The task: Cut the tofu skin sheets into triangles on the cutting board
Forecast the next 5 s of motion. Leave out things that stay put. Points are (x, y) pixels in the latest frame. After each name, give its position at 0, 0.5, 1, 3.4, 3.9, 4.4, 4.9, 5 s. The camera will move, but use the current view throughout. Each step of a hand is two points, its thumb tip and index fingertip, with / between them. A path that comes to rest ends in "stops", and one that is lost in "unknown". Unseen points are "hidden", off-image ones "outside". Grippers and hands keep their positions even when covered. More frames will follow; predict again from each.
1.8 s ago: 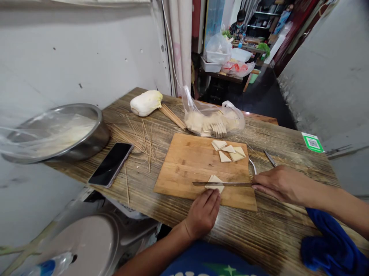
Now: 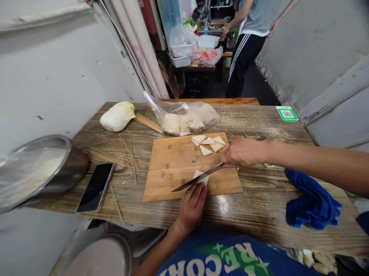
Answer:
dark-bladed cleaver: (205, 176) (205, 175) (249, 142) (254, 153) stops
square tofu skin piece: (201, 179) (201, 179) (203, 175) (194, 149) stops
rectangular tofu skin sheet: hidden hidden hidden hidden (165, 100) (167, 165) (170, 158) (170, 157)
rectangular tofu skin sheet: hidden hidden hidden hidden (167, 103) (167, 166) (170, 164) (170, 164)
rectangular tofu skin sheet: hidden hidden hidden hidden (167, 104) (167, 167) hidden hidden
left hand: (202, 199)/(208, 188) (203, 198)/(208, 190) (204, 186)/(205, 170) (184, 119)/(180, 117) (172, 101)/(160, 94) (175, 167)/(175, 158) (171, 164)/(167, 159) (170, 162)/(166, 158)
right hand: (223, 166)/(227, 162) (226, 169)/(232, 168) (268, 160)/(271, 163) (265, 169)/(268, 165) (267, 170)/(268, 167) (269, 169)/(269, 164) stops

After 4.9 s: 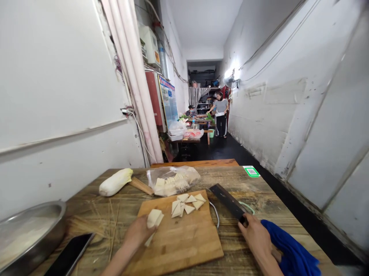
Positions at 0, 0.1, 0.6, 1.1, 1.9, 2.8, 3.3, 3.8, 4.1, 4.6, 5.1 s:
dark-bladed cleaver: (228, 203) (227, 204) (229, 204) (227, 205) (206, 216) (199, 236) (195, 237) (220, 243) (236, 247) (227, 238) (225, 236)
rectangular tofu skin sheet: (155, 219) (154, 218) (153, 216) (155, 219) (183, 236) (181, 239) (181, 239) (181, 239) (189, 235) (187, 234) (188, 237)
left hand: (154, 226)/(151, 221) (154, 223)/(150, 220) (153, 220)/(149, 219) (157, 222)/(152, 222) (189, 247)/(180, 229) (178, 261)/(180, 250) (179, 259)/(179, 249) (182, 246)/(180, 236) (194, 231)/(188, 222) (188, 237)/(182, 228) (186, 250)/(191, 224)
right hand: (243, 221)/(243, 217) (244, 222)/(243, 217) (245, 224)/(243, 219) (243, 223)/(243, 219) (224, 234)/(231, 239) (218, 245)/(226, 251) (214, 245)/(222, 253) unknown

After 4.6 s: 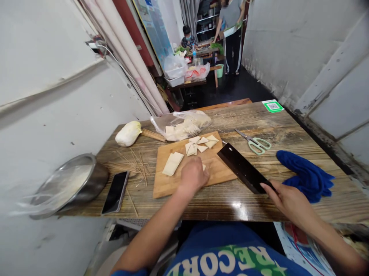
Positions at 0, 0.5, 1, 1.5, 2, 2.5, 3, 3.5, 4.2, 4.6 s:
dark-bladed cleaver: (243, 168) (241, 167) (243, 168) (241, 170) (224, 171) (224, 173) (221, 171) (232, 168) (227, 167) (220, 172)
left hand: (205, 170)/(199, 164) (205, 178)/(207, 160) (206, 175)/(209, 167) (207, 179)/(210, 173) stops
right hand: (263, 187)/(267, 191) (261, 187)/(266, 190) (261, 186)/(264, 190) (261, 188)/(264, 191) (245, 183)/(249, 191) (243, 186)/(248, 192) (239, 185)/(245, 191) (252, 185)/(255, 190) (245, 185)/(251, 191) (239, 185)/(246, 193)

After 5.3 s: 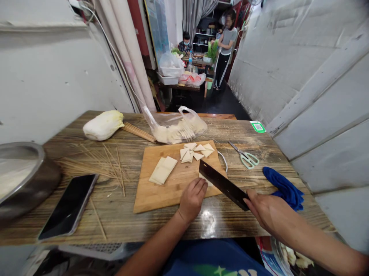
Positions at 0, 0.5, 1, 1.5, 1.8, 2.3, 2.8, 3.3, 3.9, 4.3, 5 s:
dark-bladed cleaver: (225, 185) (224, 185) (220, 188) (228, 162) (230, 159) (240, 178) (226, 181) (222, 180) (216, 187) (215, 187) (245, 197)
rectangular tofu skin sheet: (205, 179) (205, 179) (205, 179) (209, 166) (210, 162) stops
rectangular tofu skin sheet: (163, 170) (163, 170) (163, 170) (163, 170) (163, 170) (166, 167) (170, 165) (199, 183) (198, 186) stops
left hand: (205, 191)/(209, 184) (205, 191)/(209, 184) (205, 190)/(209, 185) (213, 170)/(213, 170) (208, 162)/(207, 159) (170, 171)/(162, 166) (173, 173)/(166, 170) (202, 194)/(195, 179) (198, 201)/(197, 192) (196, 200)/(197, 192) (203, 196)/(197, 182)
right hand: (246, 198)/(249, 204) (245, 199)/(248, 204) (247, 206)/(243, 210) (249, 178)/(249, 180) (252, 174)/(253, 176) (256, 189)/(255, 189) (246, 198)/(245, 200) (243, 198)/(243, 201) (239, 201)/(241, 204) (239, 199)/(242, 202) (269, 212)/(271, 214)

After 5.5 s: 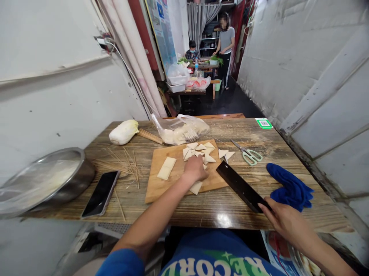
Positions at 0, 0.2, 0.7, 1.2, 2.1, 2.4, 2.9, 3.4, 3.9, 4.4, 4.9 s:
dark-bladed cleaver: (242, 186) (241, 186) (242, 185) (236, 184) (217, 177) (220, 179) (204, 169) stops
rectangular tofu skin sheet: (199, 178) (198, 177) (197, 185) (199, 175) (192, 167) stops
left hand: (205, 173)/(201, 162) (201, 181)/(198, 169) (194, 192)/(201, 182) (205, 181)/(194, 169) (193, 186)/(198, 181) (192, 189)/(197, 181) (197, 191)/(201, 183) stops
right hand: (260, 205)/(264, 209) (260, 206)/(263, 210) (259, 204)/(262, 209) (255, 202)/(258, 205) (237, 188)/(241, 192) (239, 189)/(242, 194) (226, 169)/(230, 171) (223, 165)/(228, 167) (222, 164)/(228, 165) stops

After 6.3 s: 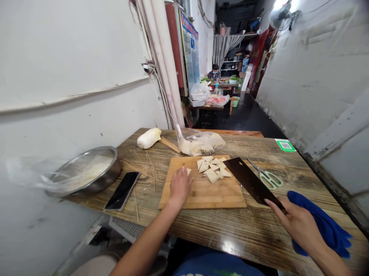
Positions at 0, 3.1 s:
dark-bladed cleaver: (251, 182) (239, 188)
rectangular tofu skin sheet: (186, 172) (189, 183)
left hand: (193, 178)/(190, 171) (186, 195)/(186, 185)
right hand: (268, 204)/(269, 202) (258, 206)/(256, 205)

